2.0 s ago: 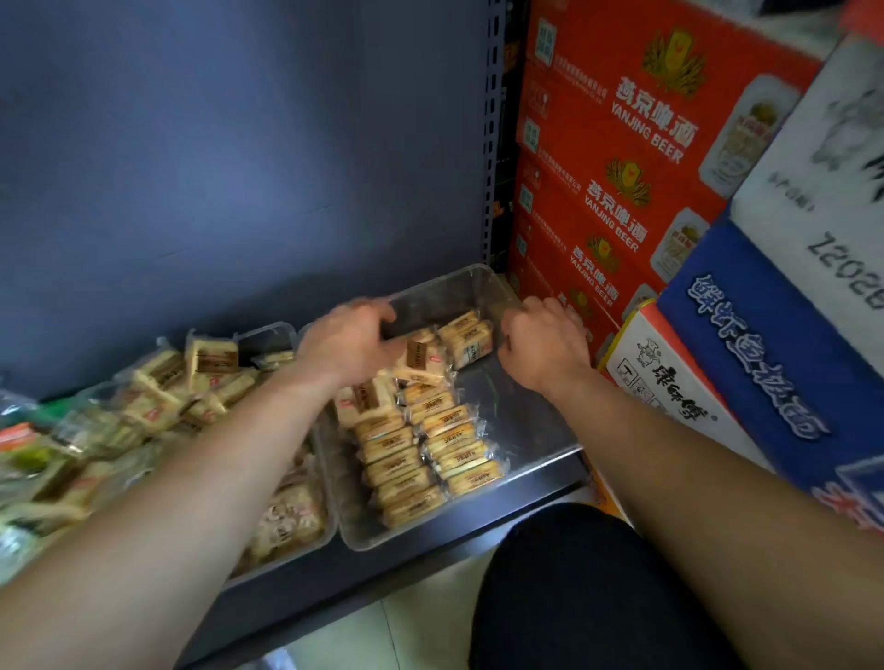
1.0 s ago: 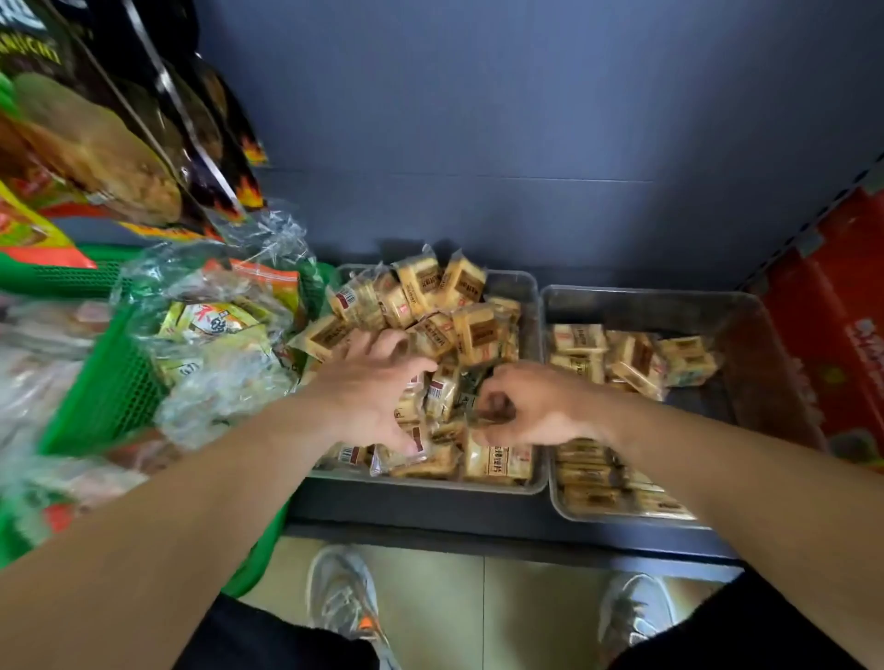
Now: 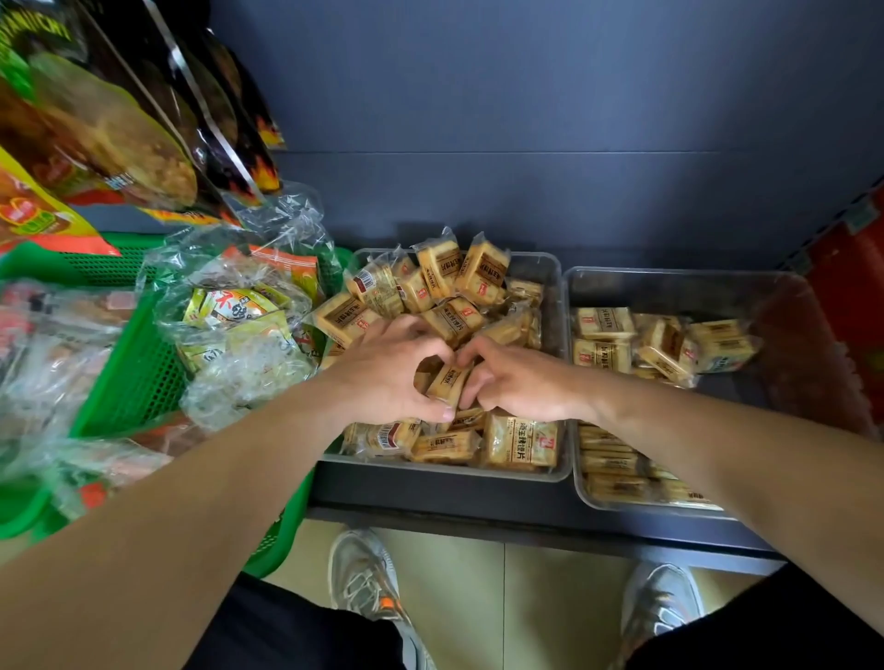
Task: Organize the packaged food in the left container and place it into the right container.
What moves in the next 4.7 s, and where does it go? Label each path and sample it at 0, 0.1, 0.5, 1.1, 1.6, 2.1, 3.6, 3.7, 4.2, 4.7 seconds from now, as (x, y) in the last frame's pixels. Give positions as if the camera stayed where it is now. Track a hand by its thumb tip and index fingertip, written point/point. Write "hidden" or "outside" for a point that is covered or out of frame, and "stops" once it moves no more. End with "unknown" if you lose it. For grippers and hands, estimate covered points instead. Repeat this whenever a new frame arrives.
cracker packet with green label: hidden hidden hidden hidden hidden hidden (402, 307) (402, 308) (402, 305) (414, 284)
cracker packet with cream label: (439, 265) (439, 265) (439, 265) (440, 284) (450, 275) stops
cracker packet with brown lettering: (446, 384) (446, 385) (453, 381) (390, 403) stops
left hand: (456, 418)/(457, 355) (450, 410)/(456, 357) (443, 398)/(451, 351) (448, 328)/(425, 291) (489, 374)/(471, 338) (448, 360)/(442, 355) (387, 308)/(383, 282) (387, 307)/(390, 283) (399, 309)/(391, 283) (418, 276)/(417, 243)
right hand: (475, 399)/(455, 370) (485, 386)/(464, 369) (508, 365)/(486, 316) (462, 298)/(461, 259) (493, 375)/(491, 370) (511, 382)/(495, 383) (497, 382)/(487, 383) (485, 386)/(489, 385) (495, 364)/(487, 352) (501, 296)/(494, 295)

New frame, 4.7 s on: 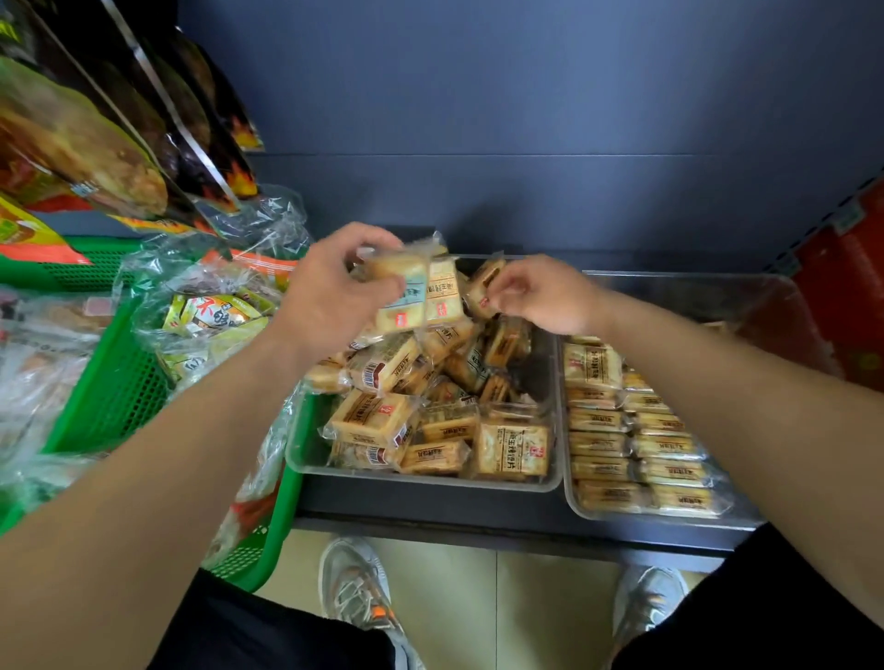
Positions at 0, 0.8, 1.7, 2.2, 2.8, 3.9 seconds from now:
cracker packet with green label: (399, 293) (382, 322) (388, 327) (416, 340) (415, 339) (478, 328)
cracker packet with green label: hidden (467, 361) (472, 367) (508, 385) (510, 383) (597, 347)
left hand: (403, 285)/(401, 250) (380, 297)/(362, 270) (390, 304)/(375, 275) (424, 320)/(418, 287) (421, 321)/(415, 286) (478, 310)/(468, 264)
right hand: (489, 302)/(482, 301) (486, 364)/(459, 328) (474, 359)/(469, 351) (511, 359)/(503, 356) (481, 377)/(486, 356) (617, 330)/(601, 319)

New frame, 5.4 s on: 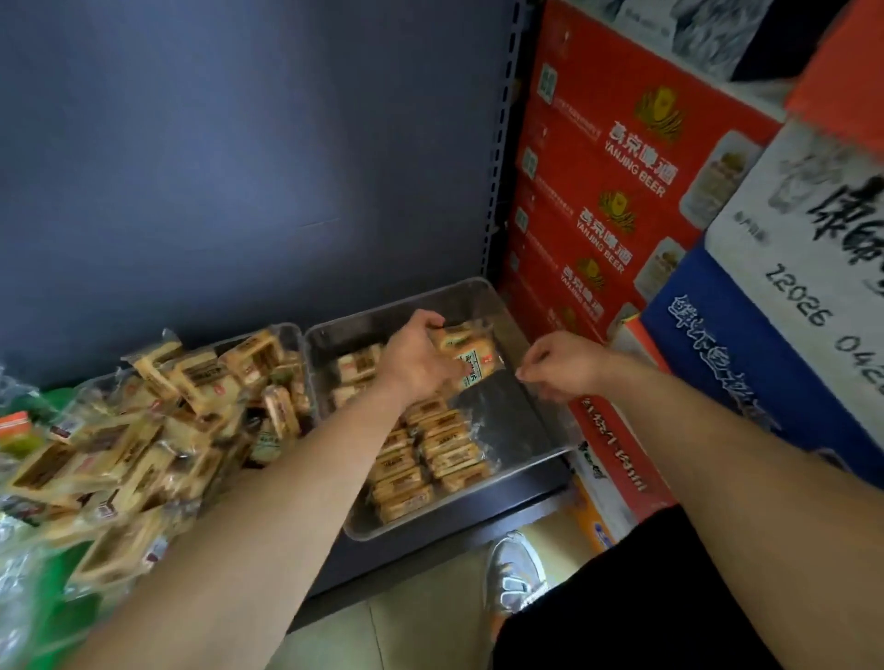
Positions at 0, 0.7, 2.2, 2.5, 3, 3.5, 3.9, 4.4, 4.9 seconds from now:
cracker packet with green label: (471, 363) (484, 380) (477, 361) stops
cracker packet with green label: (466, 351) (483, 363) hidden hidden hidden hidden hidden hidden hidden
cracker packet with green label: hidden hidden hidden hidden hidden (5, 546) outside (13, 565) (16, 559)
cracker packet with barcode: hidden hidden (133, 440) (139, 446) (181, 430) (96, 455) stops
left hand: (471, 368)/(445, 321) (474, 395)/(465, 354) (126, 476)/(128, 444) (131, 461)/(132, 436) (146, 448)/(137, 401) (19, 505)/(5, 470) outside/(14, 531) (22, 577)/outside (20, 571)/(9, 538)
right hand: (515, 374)/(520, 376) (497, 394)/(502, 395) (261, 427)/(246, 403) (260, 416)/(250, 402) (154, 421)/(138, 395) (257, 434)/(255, 434) (273, 431)/(270, 433) (276, 441)/(263, 423) (258, 456)/(255, 432)

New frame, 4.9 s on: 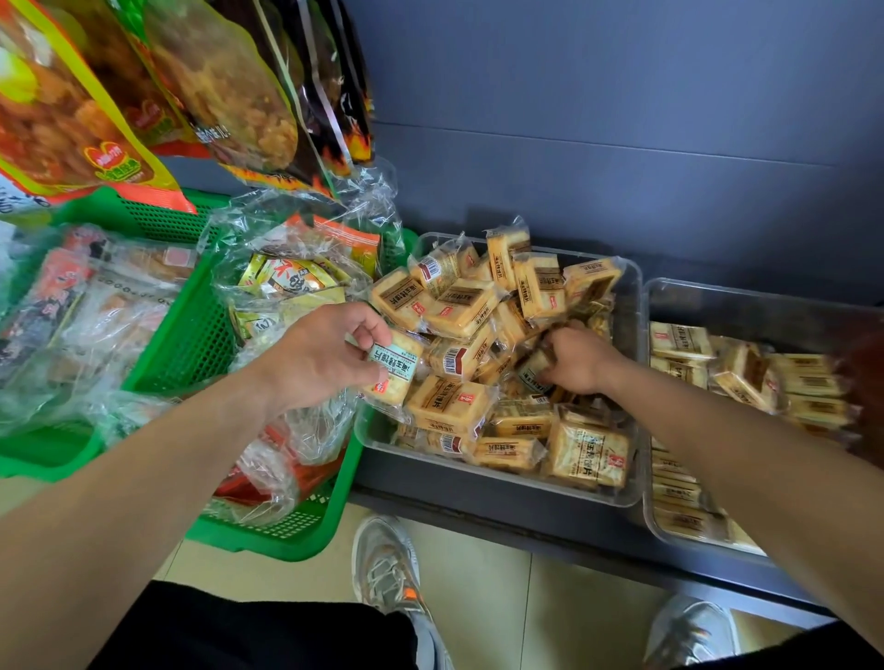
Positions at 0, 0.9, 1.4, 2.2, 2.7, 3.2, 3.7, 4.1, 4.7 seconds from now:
cracker packet with green label: (392, 369) (677, 384) (763, 349) (867, 380) outside outside (882, 476) (842, 479) outside
cracker packet with green label: (536, 370) (824, 410) outside outside outside outside (881, 497) (832, 496) (823, 493)
left hand: (386, 378)/(390, 348) (657, 381)/(687, 318) (750, 352)/(775, 292) (845, 390)/(852, 355) outside outside outside/(868, 435) (832, 505)/(845, 441) (872, 501)/(862, 445)
right hand: (536, 376)/(535, 350) (839, 382)/(814, 358) outside/(874, 379) outside outside outside outside outside outside

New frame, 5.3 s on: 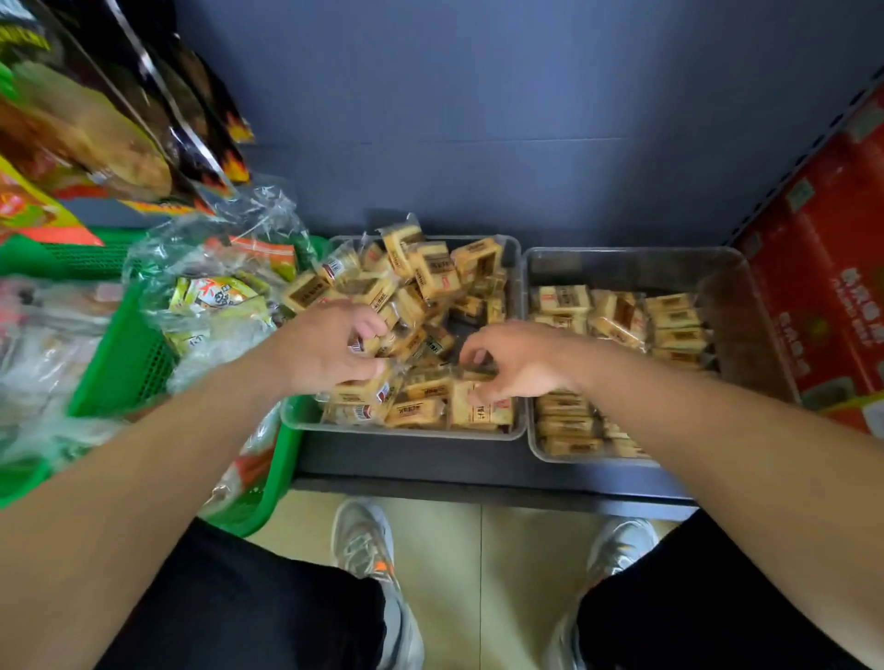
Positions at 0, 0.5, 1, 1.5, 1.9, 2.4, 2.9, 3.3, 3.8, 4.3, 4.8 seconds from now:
cracker packet with green label: hidden hidden hidden (439, 374) (448, 334) (456, 310) (472, 296) (626, 340) (641, 339) (634, 338) (631, 342)
cracker packet with green label: hidden hidden hidden hidden (426, 375) (426, 375) (426, 375) (436, 373) (443, 377) (441, 378) (471, 348)
cracker packet with cream label: (482, 405) (484, 401) (473, 324) (481, 304) hidden hidden hidden hidden hidden hidden hidden
left hand: (382, 370)/(386, 337) (394, 381)/(400, 347) (377, 346)/(378, 326) (351, 339)/(345, 328) (355, 331)/(351, 320) (391, 304)/(389, 286) (465, 301)/(452, 261) (444, 366)/(453, 346) (440, 374)/(452, 359) (434, 366)/(444, 354) (459, 324)/(473, 323)
right hand: (467, 399)/(460, 362) (474, 421)/(470, 372) (479, 316)/(464, 276) (436, 391)/(431, 358) (458, 325)/(456, 319) (479, 288)/(469, 276) (495, 294)/(486, 271) (622, 329)/(619, 314) (637, 331)/(632, 311) (626, 333)/(619, 314) (620, 335)/(612, 317)

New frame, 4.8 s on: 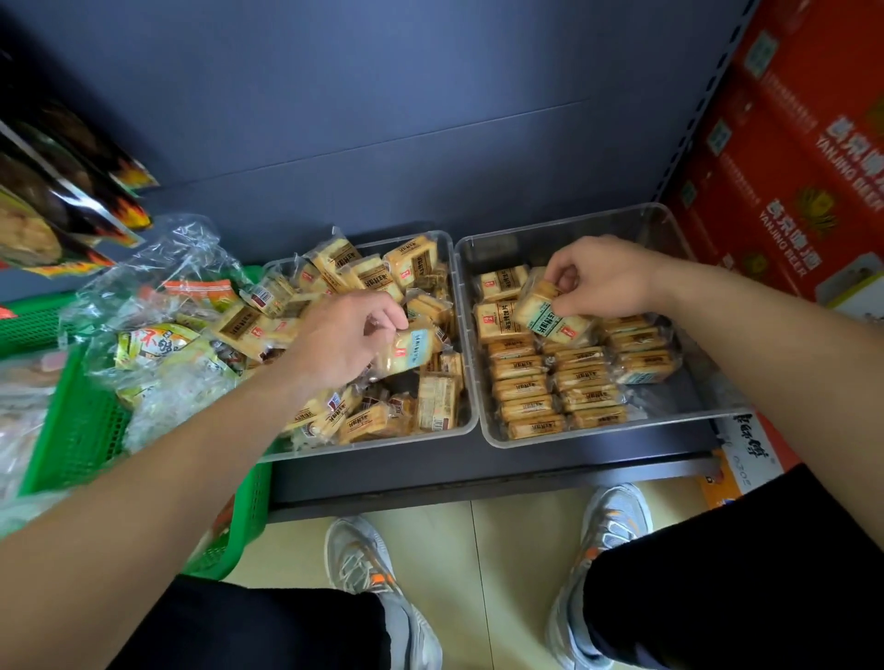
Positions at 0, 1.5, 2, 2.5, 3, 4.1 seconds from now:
cracker packet with green label: (554, 316) (639, 377) (658, 382) stops
cracker packet with green label: (407, 351) (562, 319) (598, 347) (683, 395) (672, 404) (662, 405)
left hand: (392, 329)/(406, 325) (553, 327)/(544, 283) (587, 341)/(580, 329) (673, 397)/(669, 384) (690, 394)/(679, 386) (643, 375)/(647, 378)
right hand: (550, 310)/(541, 293) (654, 382)/(636, 371) (666, 303)/(666, 299) (699, 320)/(696, 321) (697, 322)/(692, 321) (688, 319)/(683, 321)

